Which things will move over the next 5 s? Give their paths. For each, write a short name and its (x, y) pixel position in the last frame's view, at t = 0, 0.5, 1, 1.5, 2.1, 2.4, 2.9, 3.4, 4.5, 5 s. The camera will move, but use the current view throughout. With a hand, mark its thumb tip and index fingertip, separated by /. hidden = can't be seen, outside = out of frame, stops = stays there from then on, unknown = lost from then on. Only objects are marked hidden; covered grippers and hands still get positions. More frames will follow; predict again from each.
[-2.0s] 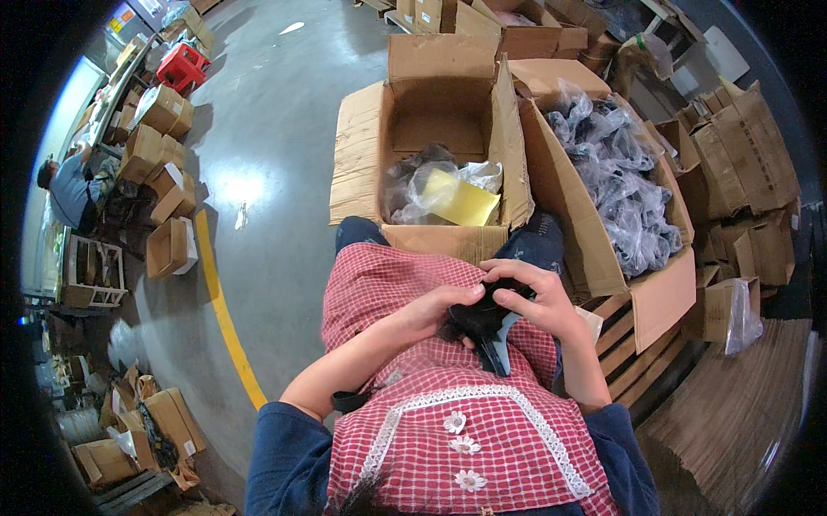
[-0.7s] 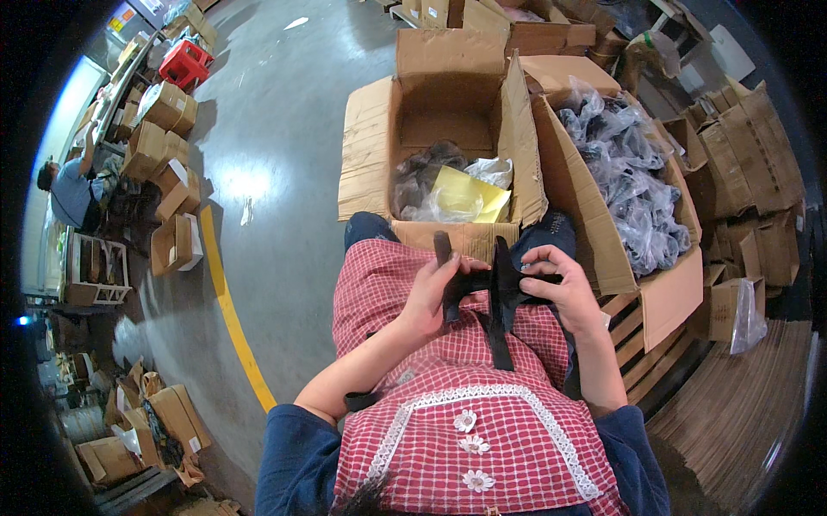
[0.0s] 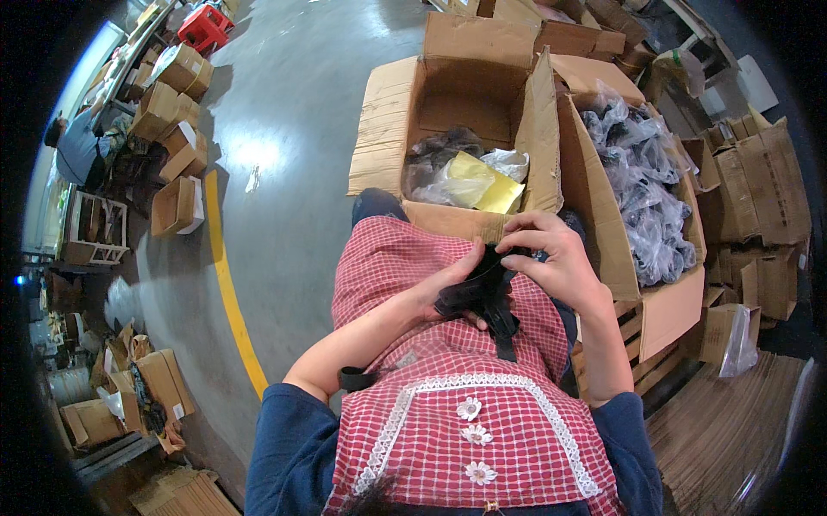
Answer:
stack of curved black plastic parts: (483, 289) (480, 265) (475, 263) (476, 263) (469, 262) (473, 250) (486, 286) (486, 286) (502, 215) (504, 176)
clear plastic bag: (448, 184) (448, 184) (448, 184) (448, 184) (448, 184) (448, 184) (448, 184) (448, 184) (451, 202) (492, 222)
left hand: (479, 244)/(508, 267) (459, 224)/(487, 241) (459, 223)/(489, 244) (456, 222)/(484, 243) (451, 225)/(476, 241) (475, 244)/(491, 251) (482, 250)/(506, 258) (469, 236)/(508, 266) (457, 185)/(449, 184) (465, 194)/(463, 195)
right hand: (510, 262)/(504, 246) (551, 250)/(545, 267) (517, 275)/(520, 270) (526, 289)/(522, 266) (497, 295)/(501, 280) (461, 302)/(462, 270) (508, 257)/(509, 237) (508, 253)/(500, 237) (525, 219)/(518, 210) (534, 198)/(537, 173)

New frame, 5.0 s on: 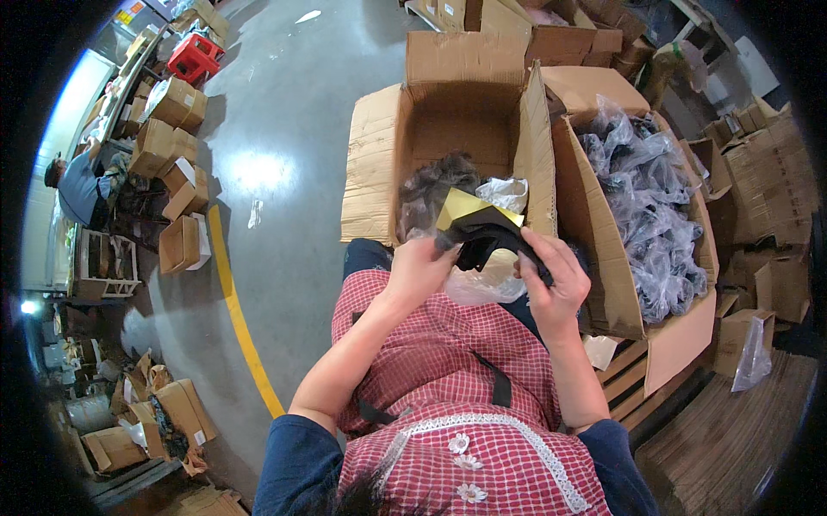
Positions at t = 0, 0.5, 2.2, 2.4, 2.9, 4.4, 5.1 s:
stack of curved black plastic parts: (491, 239) (467, 320) (409, 372) (423, 347) (487, 382) hidden hidden
clear plastic bag: (483, 280) (440, 324) (409, 367) (421, 343) (492, 382) hidden hidden
yellow sticker sheet: (476, 210) (476, 210) (476, 210) (476, 210) (476, 210) (469, 218) (451, 206)
left hand: (454, 250)/(454, 249) (412, 299)/(416, 291) (438, 352)/(441, 336) (442, 344)/(445, 320) (522, 358)/(545, 343) (441, 252)/(433, 234) (428, 212)/(435, 204)
right hand: (525, 260)/(528, 235) (485, 324)/(479, 303) (426, 372)/(419, 347) (453, 370)/(460, 315) (474, 396)/(468, 352) (485, 213)/(479, 190) (476, 232)/(478, 234)

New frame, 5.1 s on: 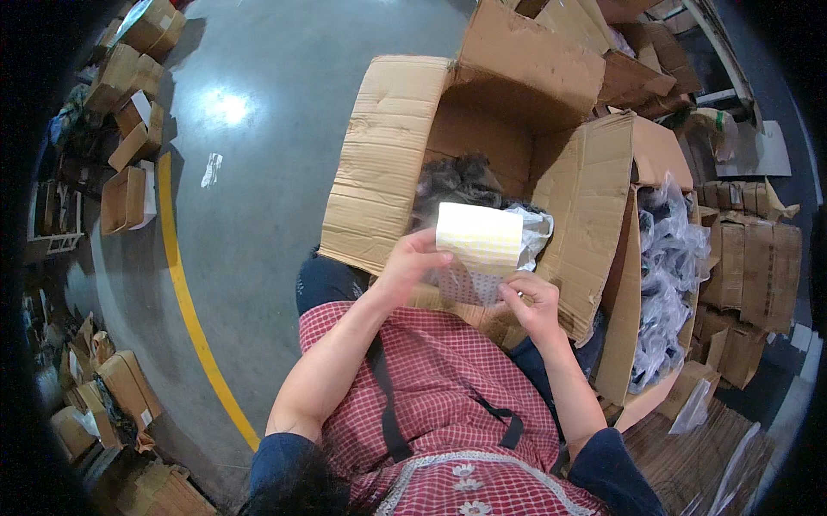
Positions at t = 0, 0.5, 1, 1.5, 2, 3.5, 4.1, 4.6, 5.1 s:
yellow sticker sheet: (478, 245) (488, 241) (507, 258) stops
stack of curved black plastic parts: hidden hidden hidden hidden (501, 179) (516, 221) (498, 222) (534, 231) (477, 250)
clear plastic bag: hidden hidden hidden hidden (501, 178) (503, 226) (479, 228) (431, 194) (447, 206)
left hand: (453, 253)/(461, 240) (456, 268)/(468, 250) (450, 269)/(441, 246) (453, 285)/(450, 268) (450, 234)/(443, 218) (446, 232)/(448, 227) (475, 254)/(476, 272) (452, 243)/(445, 206) (483, 273)/(483, 238)
right hand: (503, 289)/(504, 290) (518, 257)/(532, 222) (491, 177)/(501, 172) (488, 176)/(492, 174) (508, 192)/(514, 175) (556, 222)/(548, 209) (526, 226)/(520, 211) (564, 240)/(563, 224) (499, 276)/(497, 262)

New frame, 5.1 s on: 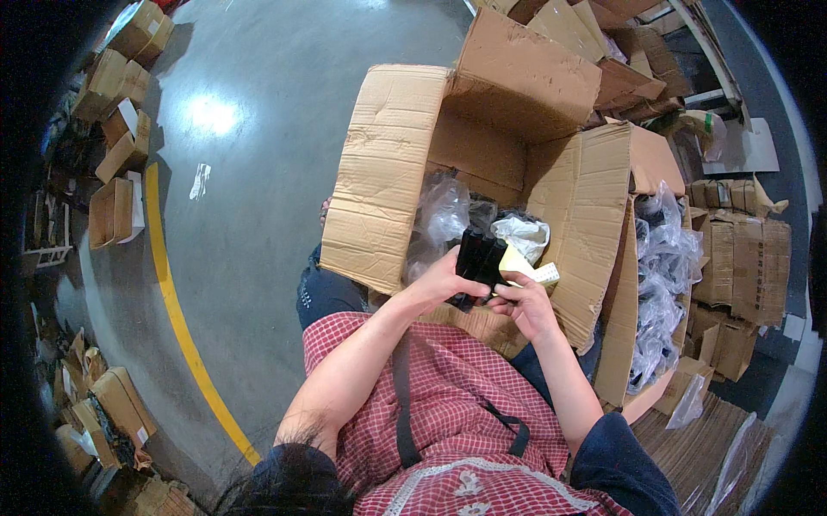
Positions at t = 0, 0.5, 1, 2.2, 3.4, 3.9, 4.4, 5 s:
yellow sticker sheet: (526, 270) (526, 270) (526, 270) (515, 262) (482, 261) (506, 402) (506, 445) (488, 449)
stack of curved black plastic parts: (479, 262) (485, 278) (512, 309) (476, 257) (440, 265) (436, 373) (450, 420) (424, 465)
left hand: (488, 285)/(486, 250) (474, 291)/(479, 266) (485, 282)/(511, 310) (472, 287)/(460, 299) (447, 302)/(440, 307) (454, 410)/(465, 400) (461, 450)/(467, 442) (456, 484)/(472, 464)
right hand: (501, 286)/(498, 272) (498, 284)/(487, 253) (528, 308)/(534, 269) (540, 263)/(536, 251) (507, 284)/(506, 277) (526, 393)/(510, 373) (518, 469)/(519, 436) (509, 468)/(510, 448)

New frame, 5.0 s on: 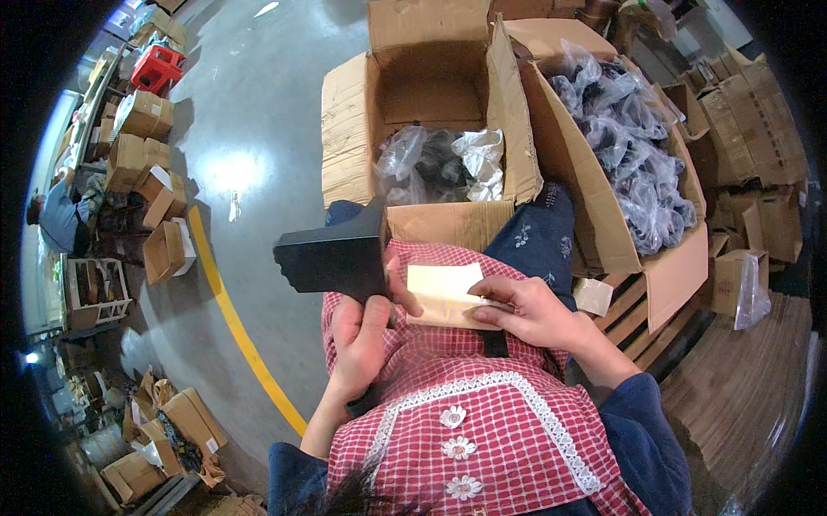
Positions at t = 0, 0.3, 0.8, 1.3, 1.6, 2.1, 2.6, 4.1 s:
yellow sticker sheet: (448, 295) (464, 298) (485, 307) (483, 311) (482, 321) (482, 321) (482, 321) (482, 332)
stack of curved black plastic parts: (339, 259) (395, 266) (425, 275) (427, 272) (446, 267) (458, 278) (467, 281) (456, 288)
left hand: (382, 294)/(400, 278) (422, 307)/(434, 311) (448, 320)/(450, 323) (451, 314)/(453, 327) (460, 312)/(452, 331) (470, 323)/(457, 330) (463, 322)/(462, 328) (453, 324)/(453, 335)
right hand: (478, 316)/(475, 294) (478, 320)/(482, 299) (501, 328)/(495, 313) (504, 329)/(502, 317) (500, 291)/(499, 283) (484, 264)/(502, 251) (490, 255)/(506, 241) (517, 341)/(519, 327)

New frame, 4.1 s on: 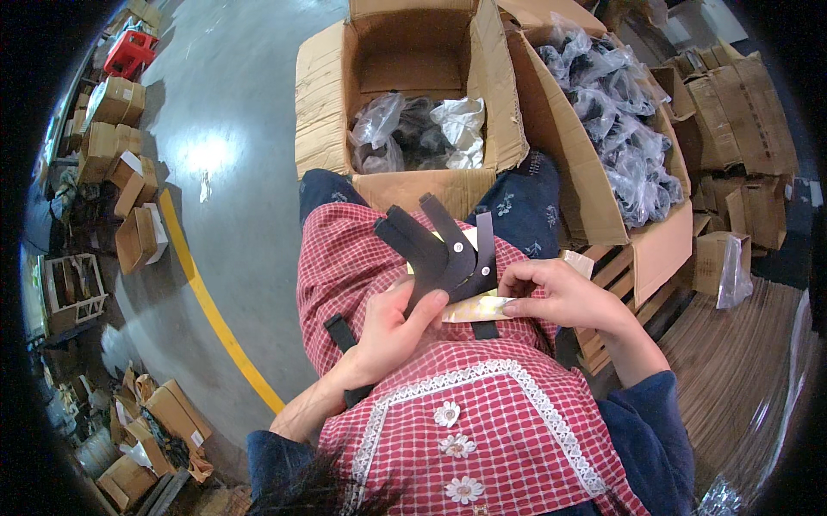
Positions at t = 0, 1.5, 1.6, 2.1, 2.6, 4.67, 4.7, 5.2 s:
yellow sticker sheet: (472, 302) (392, 306) stops
stack of curved black plastic parts: (441, 255) (436, 253) (440, 253) (444, 258) (443, 257) (446, 262) (447, 262) (462, 258)
left hand: (439, 294)/(438, 307) (460, 297)/(445, 302) (461, 297)/(446, 301) (463, 298)/(457, 302) stops
right hand: (508, 311)/(509, 297) (465, 250)/(467, 246) (467, 238)/(471, 232) (458, 263)/(444, 247) (463, 272)/(455, 257) (462, 266)/(453, 259) (462, 267)/(452, 260) (468, 212)/(486, 163)

